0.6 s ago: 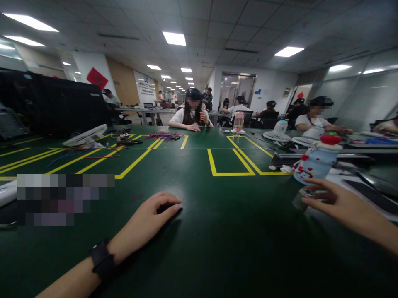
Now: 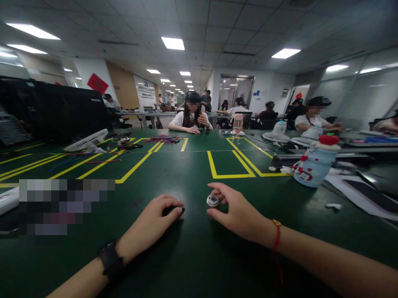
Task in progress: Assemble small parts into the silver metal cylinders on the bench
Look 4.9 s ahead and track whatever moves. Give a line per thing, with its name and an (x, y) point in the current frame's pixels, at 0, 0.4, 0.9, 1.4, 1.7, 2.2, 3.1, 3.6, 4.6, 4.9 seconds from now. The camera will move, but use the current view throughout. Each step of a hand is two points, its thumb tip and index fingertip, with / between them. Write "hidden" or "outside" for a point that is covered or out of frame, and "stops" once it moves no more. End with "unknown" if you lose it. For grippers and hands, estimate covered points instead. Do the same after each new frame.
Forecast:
silver metal cylinder: (213, 206) (214, 205) (247, 194) (300, 203) (300, 203) (300, 203) (300, 203) (274, 204) (215, 206) (217, 205)
small dark metal part: (213, 198) (210, 191) (207, 213) (207, 213) hidden hidden hidden hidden (212, 192) (208, 213)
left hand: (185, 205)/(188, 204) (210, 192)/(212, 193) (194, 209)/(197, 200) (175, 210)/(179, 206) (174, 210)/(177, 209) (177, 214)/(180, 210) (176, 214)/(179, 211) (177, 214)/(180, 211) (210, 193)/(212, 195) (208, 212)/(210, 213)
right hand: (211, 213)/(208, 188) (213, 216)/(212, 192) (247, 200)/(247, 184) (282, 203)/(287, 180) (211, 220)/(206, 210) (303, 190)/(300, 187) (306, 193)/(304, 192) unknown

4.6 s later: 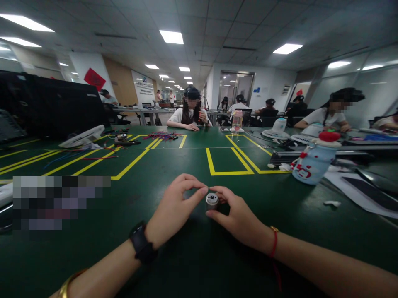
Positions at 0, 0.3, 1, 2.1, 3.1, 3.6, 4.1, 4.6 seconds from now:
silver metal cylinder: (211, 204) (214, 203) (296, 195) hidden (297, 198) (213, 203) (213, 201) (248, 195)
small dark metal part: (208, 190) (205, 211) (204, 211) hidden hidden (214, 195) (212, 187) (205, 209)
left hand: (206, 191)/(208, 193) (204, 210)/(207, 211) (183, 209)/(187, 208) (184, 212)/(187, 211) (185, 213)/(188, 212) (186, 213)/(189, 212) (211, 188)/(213, 189) (195, 205)/(198, 194)
right hand: (211, 214)/(210, 189) (213, 212)/(210, 192) (293, 198)/(295, 185) (261, 186)/(260, 185) (304, 194)/(300, 182) (215, 207)/(209, 189) (214, 210)/(211, 191) (250, 199)/(247, 182)

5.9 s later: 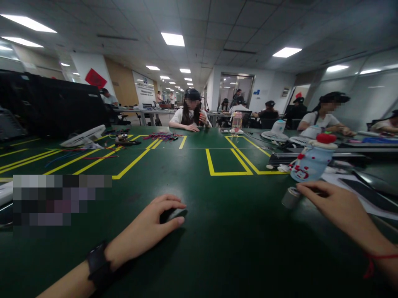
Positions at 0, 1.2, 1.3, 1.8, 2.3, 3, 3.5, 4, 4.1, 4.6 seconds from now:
silver metal cylinder: (290, 198) (210, 199) (211, 199) (217, 198) (296, 197) (295, 197) (295, 197) (293, 197) (277, 193) (212, 196)
small dark metal part: hidden (212, 192) (211, 194) (208, 201) (204, 208) hidden hidden hidden hidden (213, 190)
left hand: (184, 217)/(188, 208) (210, 188)/(213, 190) (213, 190)/(215, 190) (205, 208)/(207, 202) (180, 215)/(185, 200) (184, 224)/(188, 207) (184, 224)/(189, 208) (184, 223)/(189, 208) (185, 223)/(189, 208) (198, 204)/(200, 196)
right hand: (300, 190)/(299, 189) (210, 210)/(210, 185) (209, 209)/(209, 186) (218, 206)/(215, 188) (292, 200)/(297, 187) (243, 190)/(241, 188) (302, 187)/(303, 187) (295, 197)/(293, 183) (279, 195)/(276, 181) (213, 206)/(212, 181)

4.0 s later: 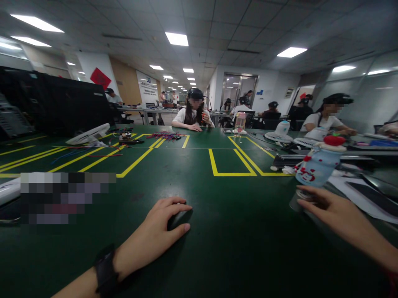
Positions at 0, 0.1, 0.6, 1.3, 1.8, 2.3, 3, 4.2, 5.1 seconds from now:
silver metal cylinder: (300, 200) (283, 195) (216, 197) (219, 198) (302, 199) (302, 200) (302, 200) (214, 198) (269, 197)
small dark metal part: hidden hidden (217, 191) (210, 205) (207, 207) hidden hidden (215, 191) (208, 208)
left hand: (188, 224)/(193, 209) (189, 224)/(193, 208) (203, 205)/(204, 197) (210, 207)/(211, 203) (180, 210)/(184, 204) (179, 210)/(183, 207) (182, 212)/(184, 208) (196, 198)/(198, 195) (184, 207)/(188, 200)
right hand: (301, 200)/(299, 185) (285, 198)/(281, 183) (217, 207)/(216, 181) (219, 207)/(217, 182) (300, 202)/(301, 186) (210, 206)/(207, 203) (310, 188)/(307, 189) (215, 209)/(214, 182) (269, 200)/(267, 185)

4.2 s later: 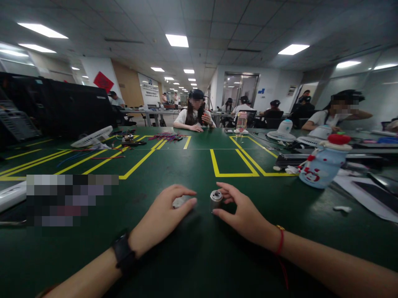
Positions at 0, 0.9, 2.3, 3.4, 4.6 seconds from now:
silver metal cylinder: (216, 200) (272, 198) (306, 205) (306, 205) (214, 202)
small dark metal part: (217, 193) (210, 210) hidden hidden (212, 187)
left hand: (198, 200)/(200, 196) (186, 209)/(190, 202) (178, 220)/(182, 214) (178, 221)/(181, 215) (213, 186)/(214, 189)
right hand: (217, 211)/(216, 183) (272, 202)/(270, 187) (313, 193)/(311, 195) (311, 196)/(308, 194) (216, 212)/(215, 187)

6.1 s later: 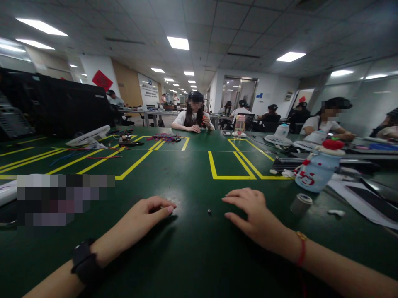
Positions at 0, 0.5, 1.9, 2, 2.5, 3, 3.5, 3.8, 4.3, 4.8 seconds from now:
silver metal cylinder: (301, 204) (301, 204) (215, 203) (215, 204) (222, 204) (294, 204) (294, 205) (294, 205) (294, 205) (288, 202)
small dark metal part: (209, 212) hidden (216, 195) (215, 198) (210, 210) (210, 212) hidden hidden hidden hidden
left hand: (174, 206)/(177, 209) (175, 206)/(177, 211) (205, 198)/(208, 196) (215, 195)/(217, 195) (209, 210)/(210, 210) (178, 203)/(179, 201) (182, 208)/(183, 206) (182, 208)/(184, 207) stops
right hand: (232, 215)/(226, 199) (293, 188)/(295, 188) (215, 215)/(214, 190) (216, 215)/(215, 193) (224, 212)/(221, 192) (289, 207)/(293, 192) (210, 212)/(206, 209) (265, 196)/(259, 193) (302, 196)/(297, 193) (291, 203)/(283, 187)

